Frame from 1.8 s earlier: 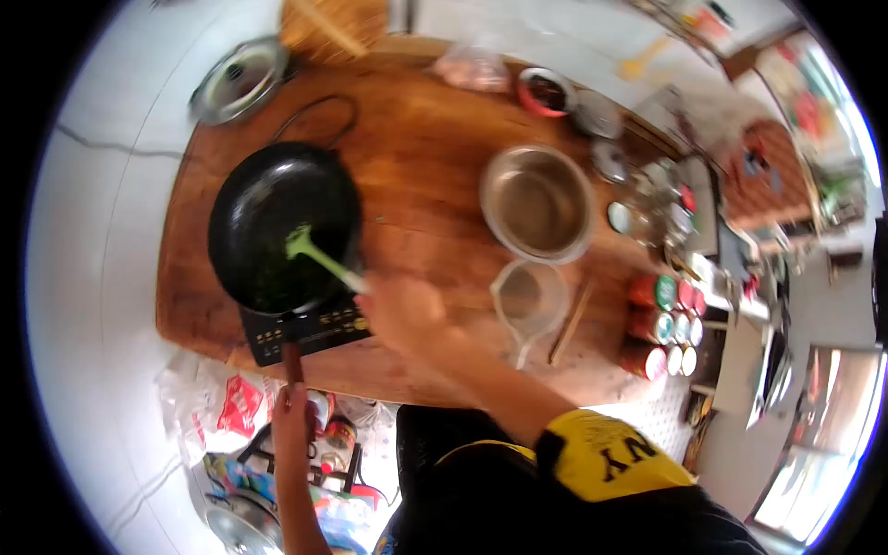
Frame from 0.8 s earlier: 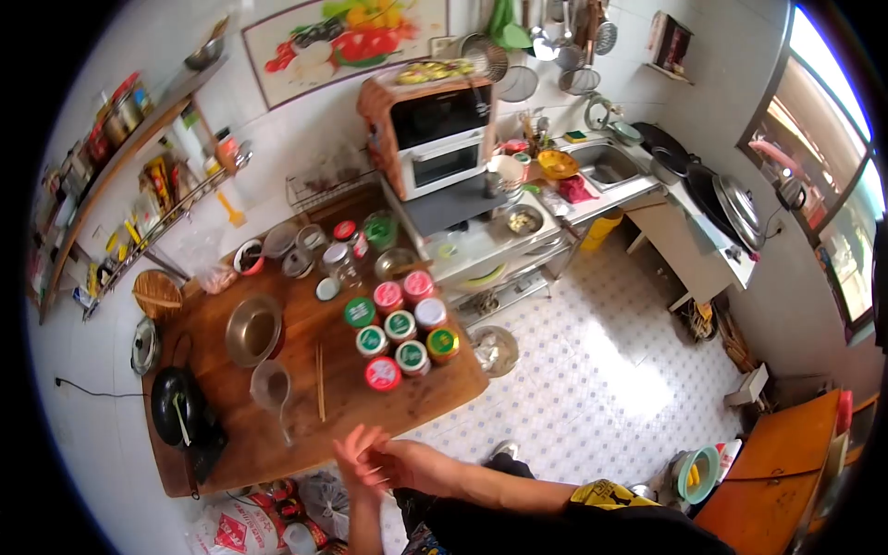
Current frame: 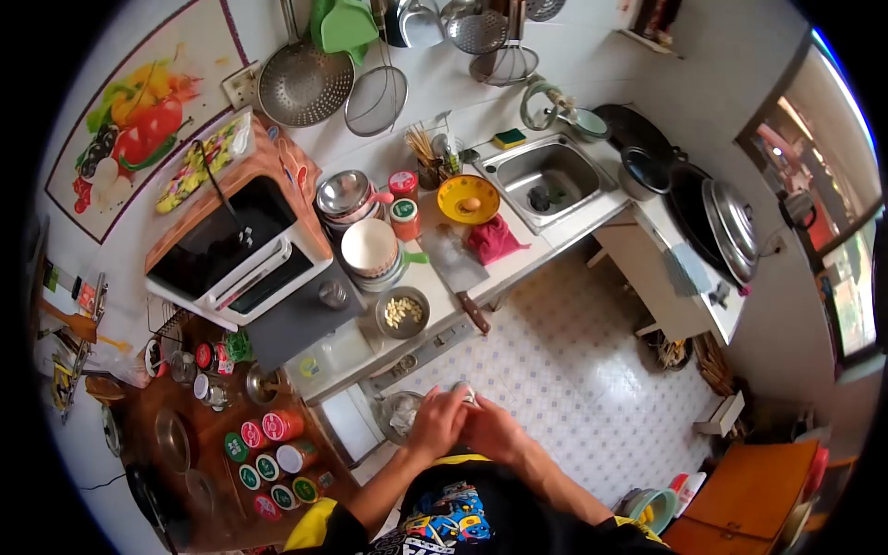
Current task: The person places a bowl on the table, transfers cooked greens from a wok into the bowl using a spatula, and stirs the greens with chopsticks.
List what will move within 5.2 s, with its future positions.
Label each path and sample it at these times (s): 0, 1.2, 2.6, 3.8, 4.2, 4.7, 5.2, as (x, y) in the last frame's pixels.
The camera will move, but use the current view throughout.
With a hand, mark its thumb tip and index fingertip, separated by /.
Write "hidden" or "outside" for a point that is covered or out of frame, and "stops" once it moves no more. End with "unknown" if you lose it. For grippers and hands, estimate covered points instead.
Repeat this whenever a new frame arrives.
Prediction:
amber ceramic bowl: hidden hidden (405, 107) (405, 107) (369, 162) (368, 173) (415, 122)
stack of bowls topped by a steel bowl: (347, 198) (360, 179) (343, 151) (360, 163) (342, 204) (333, 202) (342, 185)
left hand: (462, 412)/(462, 394) (331, 220)/(329, 231) (334, 190)/(340, 188) (320, 184)/(323, 195) (327, 196)/(312, 207) (332, 199)/(303, 207) unknown
right hand: (476, 395)/(448, 399) (402, 171)/(397, 180) (360, 151)/(365, 137) (389, 146)/(382, 150) (376, 192)/(379, 190) (373, 193)/(377, 190) (429, 160)/(441, 153)

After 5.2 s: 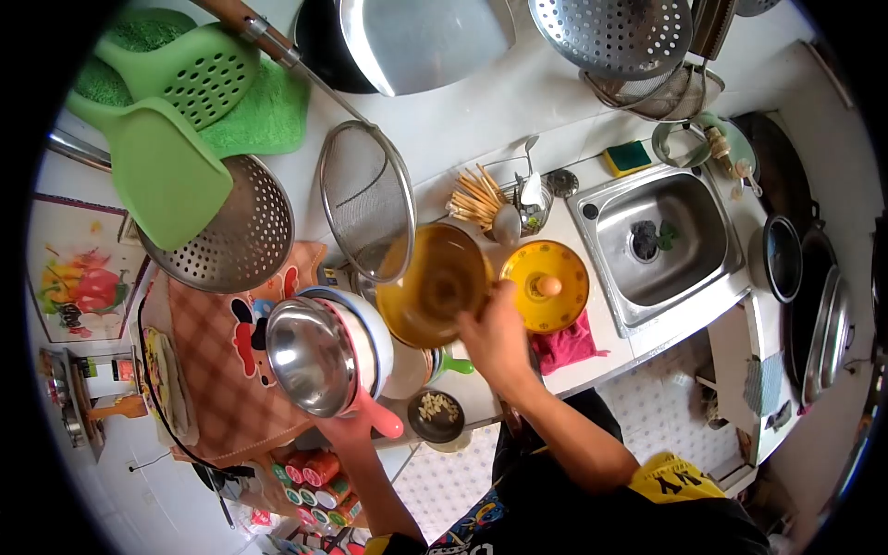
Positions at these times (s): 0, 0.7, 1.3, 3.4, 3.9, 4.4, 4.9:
amber ceramic bowl: (433, 286) (526, 310) (511, 317) hidden hidden (827, 249) (777, 272)
stack of bowls topped by a steel bowl: (339, 328) (353, 282) (379, 269) hidden hidden hidden (372, 270)
right hand: (468, 312)/(494, 284) (570, 340)/(571, 323) (556, 351)/(563, 336) unknown

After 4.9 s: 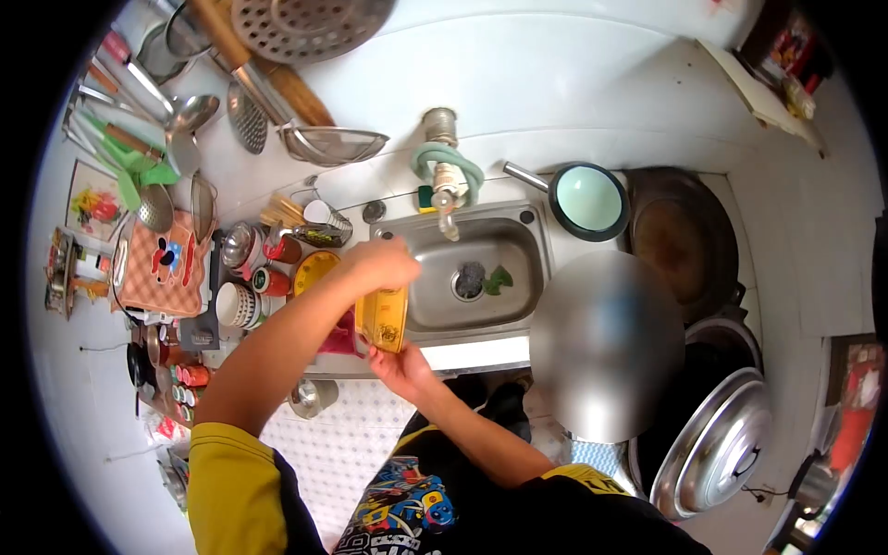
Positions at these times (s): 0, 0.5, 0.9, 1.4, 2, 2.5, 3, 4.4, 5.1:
amber ceramic bowl: (384, 305) (347, 351) (268, 485) (228, 504) (176, 479) (164, 437) (158, 399) stops
left hand: (412, 264)/(397, 241) (323, 348)/(334, 342) (276, 493)/(287, 485) (241, 516)/(251, 509) (188, 490)/(197, 488) (171, 447)/(179, 447) (164, 408)/(170, 408) (159, 492)/(163, 492) (157, 498)/(160, 495)
right hand: (388, 338)/(369, 331) (393, 367)/(391, 354) (296, 476)/(297, 459) (239, 492)/(240, 480) (175, 443)/(181, 445) (177, 401)/(178, 400) (179, 405)/(179, 399) (151, 465)/(156, 470) (149, 466)/(154, 468)

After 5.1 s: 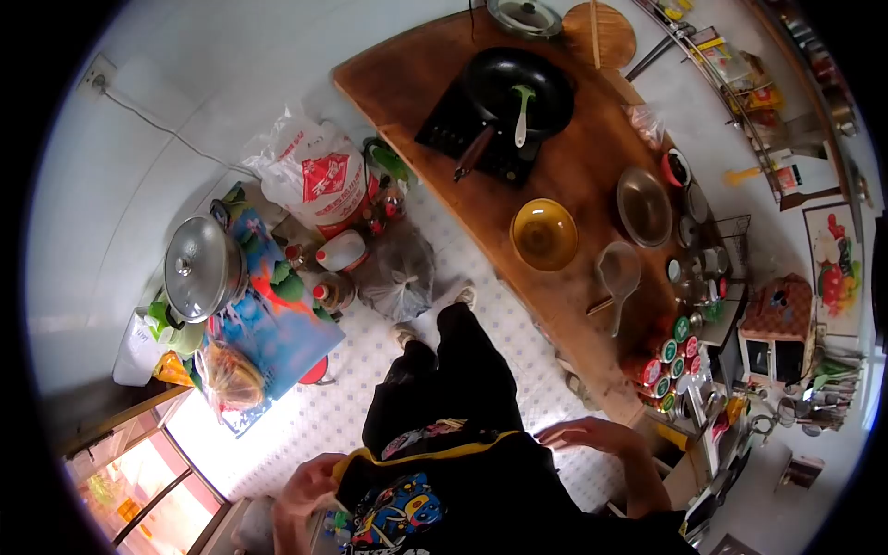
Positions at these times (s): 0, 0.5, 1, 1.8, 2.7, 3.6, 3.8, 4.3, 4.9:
green spatula with white handle: (523, 114) (523, 114) (523, 114) (523, 114) (526, 108) (503, 89) (507, 80) (480, 84) (533, 81)
amber ceramic bowl: (544, 234) (544, 234) (544, 234) (522, 216) (552, 249) (561, 186) stops
left hand: (341, 476)/(350, 463) (424, 226)/(423, 226) (478, 153)/(473, 164) (496, 196)/(490, 191) (525, 240)/(519, 235) (463, 136)/(458, 119) (466, 133)/(458, 120) (461, 139)/(455, 130) (468, 143)/(454, 136)
right hand: (560, 442)/(542, 441) (552, 365)/(541, 363) (582, 259)/(580, 263) (556, 219)/(552, 220) (533, 127)/(544, 115) (526, 94)/(531, 101) (533, 85)/(532, 96) (486, 89)/(480, 107) (558, 87)/(566, 98)

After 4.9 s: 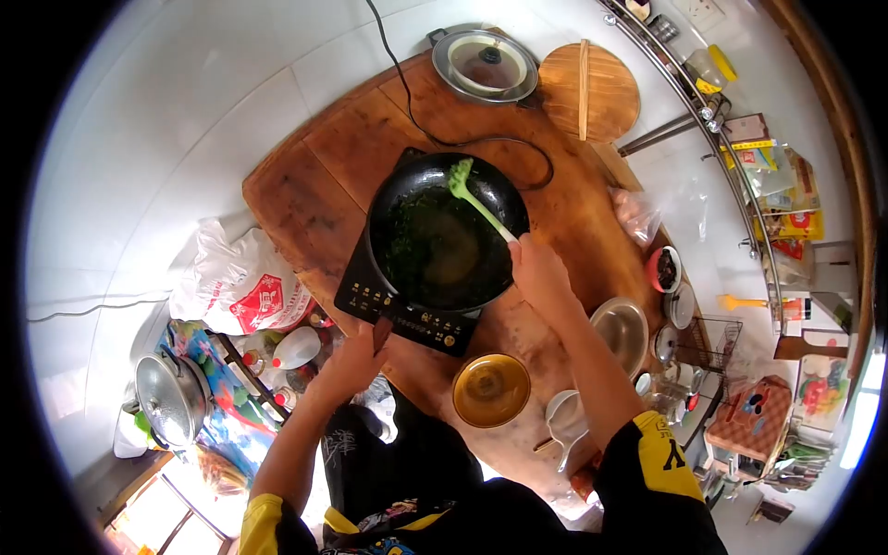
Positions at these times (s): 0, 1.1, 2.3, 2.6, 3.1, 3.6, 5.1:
black wok with wooden handle: (447, 232) (449, 234) (448, 236) (447, 237) (447, 238) (444, 256) (472, 377)
green spatula with white handle: (481, 207) (420, 207) (465, 236) (469, 298) (452, 297) (418, 309) (461, 416)
left hand: (382, 354)/(366, 338) (399, 362)/(380, 350) (407, 362)/(392, 361) (406, 362)/(394, 361) (414, 355)/(404, 359) (407, 379)/(398, 380) (406, 523)/(390, 522)
right hand: (508, 250)/(520, 259) (419, 212)/(402, 229) (491, 270)/(487, 292) (502, 338)/(495, 359) (484, 335)/(479, 355) (469, 343)/(469, 363) (506, 496)/(507, 526)

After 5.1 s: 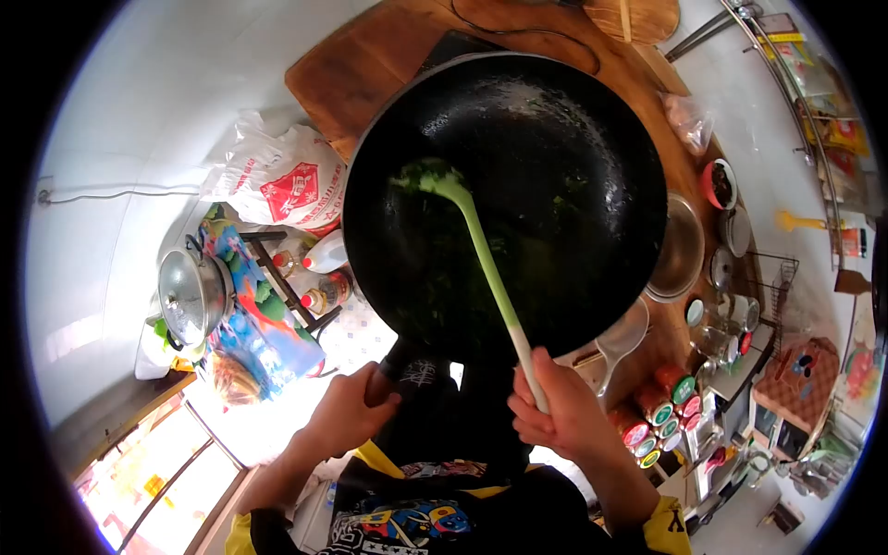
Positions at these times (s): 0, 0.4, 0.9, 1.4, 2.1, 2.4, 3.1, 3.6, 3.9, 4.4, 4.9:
black wok with wooden handle: (505, 208) (519, 207) (537, 182) (546, 175) (533, 149) (531, 145) (543, 142) (538, 127) (528, 128) (520, 137) (523, 139)
green spatula with white handle: (490, 271) (528, 322) (536, 294) (584, 280) (579, 217) (537, 263) (604, 250) (610, 250) (536, 212) (525, 245) (536, 286)
left hand: (397, 398)/(379, 396) (436, 403)/(411, 403) (425, 357)/(400, 354) (433, 346)/(409, 339) (420, 325)/(396, 318) (423, 317)/(399, 310) (434, 309)/(415, 303) (438, 300)/(416, 296) (421, 300)/(404, 292) (411, 306)/(400, 300) (415, 311)/(405, 302)
right hand: (535, 353)/(532, 404) (592, 399)/(603, 413) (586, 376)/(591, 395) (598, 373)/(581, 392) (593, 317)/(581, 344) (561, 345)/(564, 369) (603, 341)/(604, 362) (618, 344)/(607, 373) (592, 287)/(581, 313) (580, 330)/(575, 371) (609, 351)/(610, 380)

